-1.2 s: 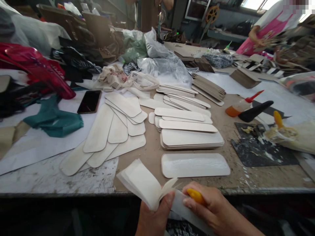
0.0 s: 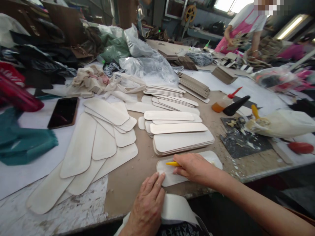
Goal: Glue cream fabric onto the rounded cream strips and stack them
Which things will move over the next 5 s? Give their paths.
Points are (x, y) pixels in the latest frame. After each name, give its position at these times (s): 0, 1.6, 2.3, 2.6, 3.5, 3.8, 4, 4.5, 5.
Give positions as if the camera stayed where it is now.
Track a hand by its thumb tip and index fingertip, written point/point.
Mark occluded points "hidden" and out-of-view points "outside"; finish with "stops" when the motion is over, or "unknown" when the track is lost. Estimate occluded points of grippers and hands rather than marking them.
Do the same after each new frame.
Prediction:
yellow-handled glue brush: (175, 164) (236, 158) (227, 167) (231, 172) (246, 193) (239, 192) (240, 193) (234, 161) (229, 139)
bundle of cream fabric strips: (170, 210) hidden (137, 193) (136, 190) (136, 184) (130, 186) (132, 179) (122, 158) (164, 175)
cream fabric piece: (182, 172) (178, 169) (187, 167) (194, 172) (188, 181) (184, 179) (182, 180) (175, 152) (179, 140)
rounded cream strip: (190, 168) (190, 168) (190, 169) (197, 174) (190, 183) (185, 180) (183, 180) (175, 152) (179, 140)
right hand: (176, 170)/(178, 168) (228, 155)/(228, 157) (221, 165)/(216, 163) unknown

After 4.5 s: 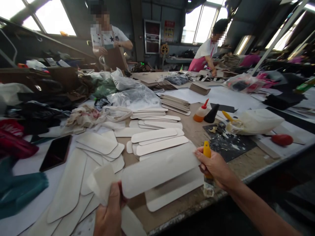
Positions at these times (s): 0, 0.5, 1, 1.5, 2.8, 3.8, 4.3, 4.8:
yellow-handled glue brush: (208, 167) (205, 147) (197, 142) (181, 130) (174, 122) (188, 135) (198, 136) (198, 179)
bundle of cream fabric strips: (106, 187) (150, 197) (140, 170) (131, 142) (132, 146) (135, 161) (140, 172) outside
cream fabric piece: (160, 170) (165, 157) (167, 156) stops
rounded cream strip: (160, 170) (165, 157) (168, 156) stops
narrow cream strip: (162, 146) (162, 146) (162, 146) (156, 132) (151, 128) (145, 127) stops
left hand: (118, 183)/(125, 185) (135, 201)/(142, 190) (136, 170)/(137, 162) (135, 138)/(137, 139) (134, 147)/(138, 145) (136, 163)/(139, 160) (134, 170)/(138, 169) (142, 227)/(151, 214)
right hand: (193, 150)/(195, 154) (199, 146)/(201, 154) (192, 144)/(192, 144) (180, 131)/(180, 133) (172, 124)/(174, 126) (181, 135)/(187, 141) (193, 137)/(196, 141) (197, 167)/(192, 173)

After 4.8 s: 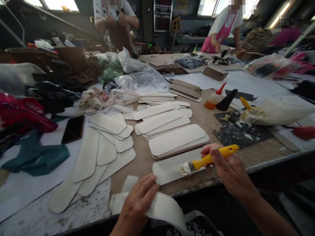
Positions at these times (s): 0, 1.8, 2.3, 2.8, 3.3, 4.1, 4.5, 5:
yellow-handled glue brush: (209, 159) (280, 108) (262, 124) (242, 142) (218, 164) (218, 180) (206, 181) (199, 180)
bundle of cream fabric strips: (155, 206) hidden (169, 202) (168, 207) (165, 205) (176, 201) (168, 204) (163, 204)
right hand: (209, 148)/(202, 155) (274, 107)/(271, 111) unknown

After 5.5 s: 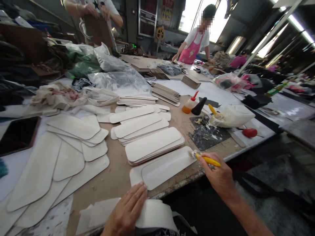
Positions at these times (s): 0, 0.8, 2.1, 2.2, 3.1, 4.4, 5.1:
yellow-handled glue brush: (205, 159) (180, 187) (208, 178) (209, 181) (163, 162) (195, 149) (199, 148)
bundle of cream fabric strips: (140, 214) (144, 187) outside (163, 233) (152, 217) hidden hidden
cream fabric piece: hidden hidden (207, 177) (198, 185) (168, 170) stops
left hand: (132, 203)/(148, 192) (160, 194)/(160, 218) outside/(174, 232) (161, 235)/(161, 219) (145, 200)/(148, 188) unknown
right hand: (203, 158)/(202, 157) (165, 190)/(165, 188) (198, 167)/(202, 171) (190, 178)/(194, 181) (160, 166)/(163, 168) (192, 151)/(192, 152) (195, 150)/(196, 151)

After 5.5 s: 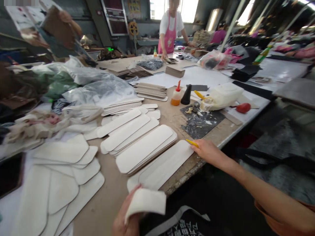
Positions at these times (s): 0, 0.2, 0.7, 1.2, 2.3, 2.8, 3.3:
yellow-handled glue brush: (195, 145) (197, 143) (209, 153) (205, 163) (193, 163) (191, 165) (189, 167)
bundle of cream fabric strips: (145, 202) (117, 209) (106, 218) (107, 217) (98, 211) (89, 205) (85, 205)
rounded cream strip: (166, 167) (166, 169) (169, 167) (159, 177) (151, 172) (152, 170) (150, 174)
cream fabric piece: (166, 167) (168, 167) (172, 162) (161, 171) (155, 169) (156, 168) (154, 172)
left hand: (134, 195)/(135, 189) (127, 191)/(133, 186) (116, 200)/(123, 195) (123, 200)/(126, 195) (106, 197)/(114, 190) (102, 191)/(112, 186) (100, 194)/(107, 190)
right hand: (192, 146)/(192, 149) (190, 146)/(191, 148) (190, 146)/(196, 147) (188, 155)/(193, 155) (176, 153)/(185, 155) unknown

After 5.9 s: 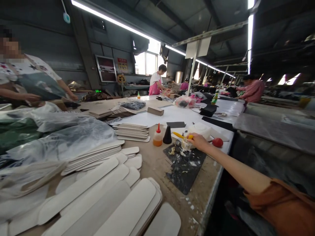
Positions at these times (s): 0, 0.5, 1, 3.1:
yellow-handled glue brush: (188, 138) (187, 144) (191, 174) outside
right hand: (186, 139)/(187, 139) (186, 139)/(187, 144) (188, 180)/(188, 179) outside

